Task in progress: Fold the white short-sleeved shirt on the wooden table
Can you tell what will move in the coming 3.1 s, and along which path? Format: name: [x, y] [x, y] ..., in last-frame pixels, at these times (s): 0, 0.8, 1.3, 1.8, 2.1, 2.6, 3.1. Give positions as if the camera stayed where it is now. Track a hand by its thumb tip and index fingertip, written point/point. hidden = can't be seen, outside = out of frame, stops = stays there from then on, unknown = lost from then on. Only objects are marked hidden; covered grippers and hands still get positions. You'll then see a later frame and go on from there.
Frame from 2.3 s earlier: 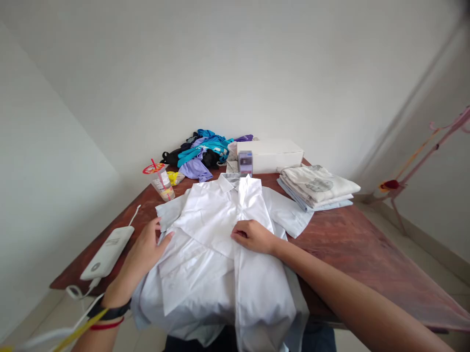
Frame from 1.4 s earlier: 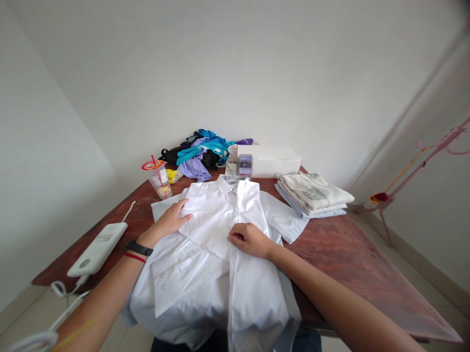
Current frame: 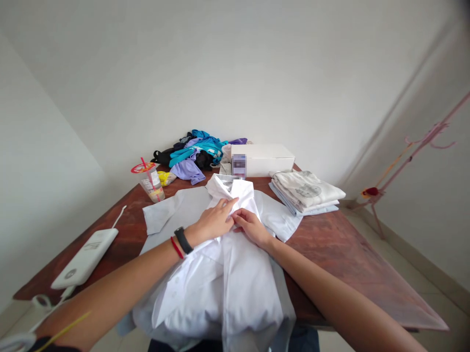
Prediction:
left hand: [230, 218]/[237, 199] [227, 178]/[232, 174] [248, 197]/[252, 190] [222, 223]/[231, 214] [211, 229]/[209, 212] [194, 224]/[196, 211] [162, 279]/[168, 266]
right hand: [232, 214]/[233, 218] [230, 215]/[233, 220] [235, 211]/[236, 212] [228, 203]/[228, 194] [223, 192]/[228, 181] [216, 188]/[218, 181] [217, 188]/[219, 181]

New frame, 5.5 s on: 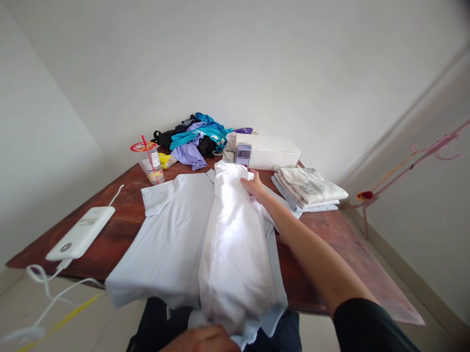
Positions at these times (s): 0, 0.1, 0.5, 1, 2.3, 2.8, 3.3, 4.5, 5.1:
white collared shirt: [234, 244] [234, 245] [232, 253] [234, 264] [235, 244] [234, 230] [233, 227] [232, 228] [232, 231]
right hand: [241, 180]/[250, 171] [241, 188]/[250, 175] [256, 270]/[262, 231] [264, 345]/[250, 350] [249, 209]/[251, 205] [231, 185]/[233, 185] [233, 178]/[239, 185] unknown

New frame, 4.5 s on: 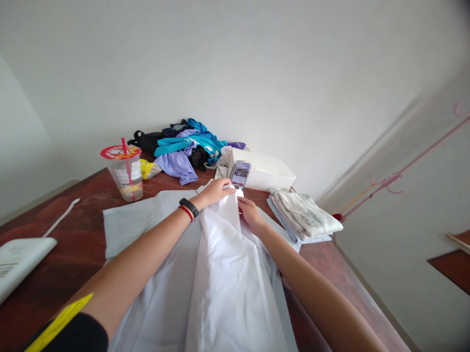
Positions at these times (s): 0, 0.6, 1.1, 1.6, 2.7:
white collared shirt: [229, 266] [225, 265] [229, 271] [229, 280] [233, 336]
left hand: [235, 190]/[228, 192] [237, 196]/[232, 194] [236, 194]/[233, 190] [243, 278]/[248, 242] [256, 349]/[261, 289]

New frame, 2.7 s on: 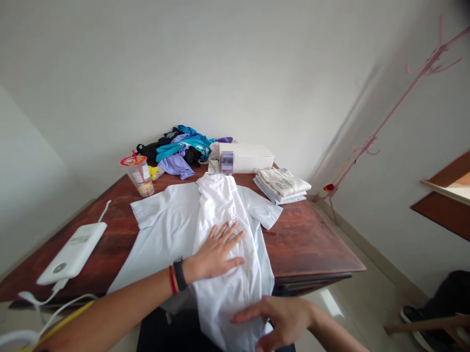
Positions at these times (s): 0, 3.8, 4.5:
white collared shirt: [226, 254] [224, 241] [227, 249]
left hand: [243, 262]/[245, 232] [209, 258]/[221, 249] [211, 281]/[232, 256]
right hand: outside/[232, 323] [239, 220]/[236, 219] [241, 237]/[242, 222]

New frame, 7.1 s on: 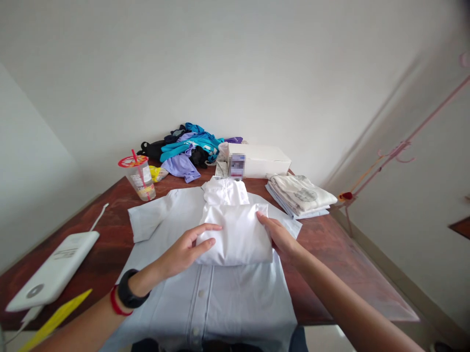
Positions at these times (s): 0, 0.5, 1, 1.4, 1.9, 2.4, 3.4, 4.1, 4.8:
white collared shirt: [233, 227] [233, 232] [232, 231] [234, 224] [235, 211] [220, 228] [217, 249] stops
left hand: [216, 240]/[222, 230] [204, 254]/[214, 228] [205, 238]/[225, 227] [220, 226]/[224, 222] [212, 215]/[215, 196] [196, 213]/[197, 204] [198, 221]/[200, 208] [225, 261]/[232, 228] [212, 247]/[224, 225]
right hand: [256, 212]/[248, 225] [249, 222]/[251, 218] [277, 254]/[249, 227] [267, 261]/[248, 217] [258, 226]/[251, 210] [242, 211]/[234, 221] [235, 221]/[242, 232] [213, 249]/[213, 222] [216, 245]/[222, 221]

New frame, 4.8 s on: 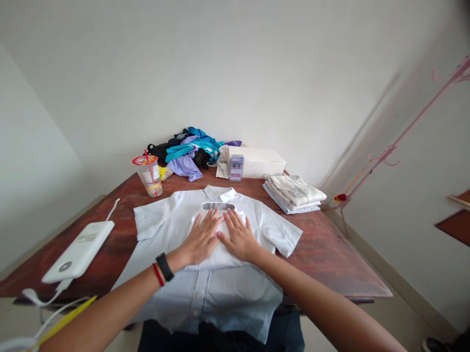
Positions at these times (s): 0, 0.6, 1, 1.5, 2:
left hand: [214, 235]/[224, 217] [216, 230]/[223, 215] [217, 231]/[225, 215] [220, 232]/[226, 216] [224, 207]/[223, 201]

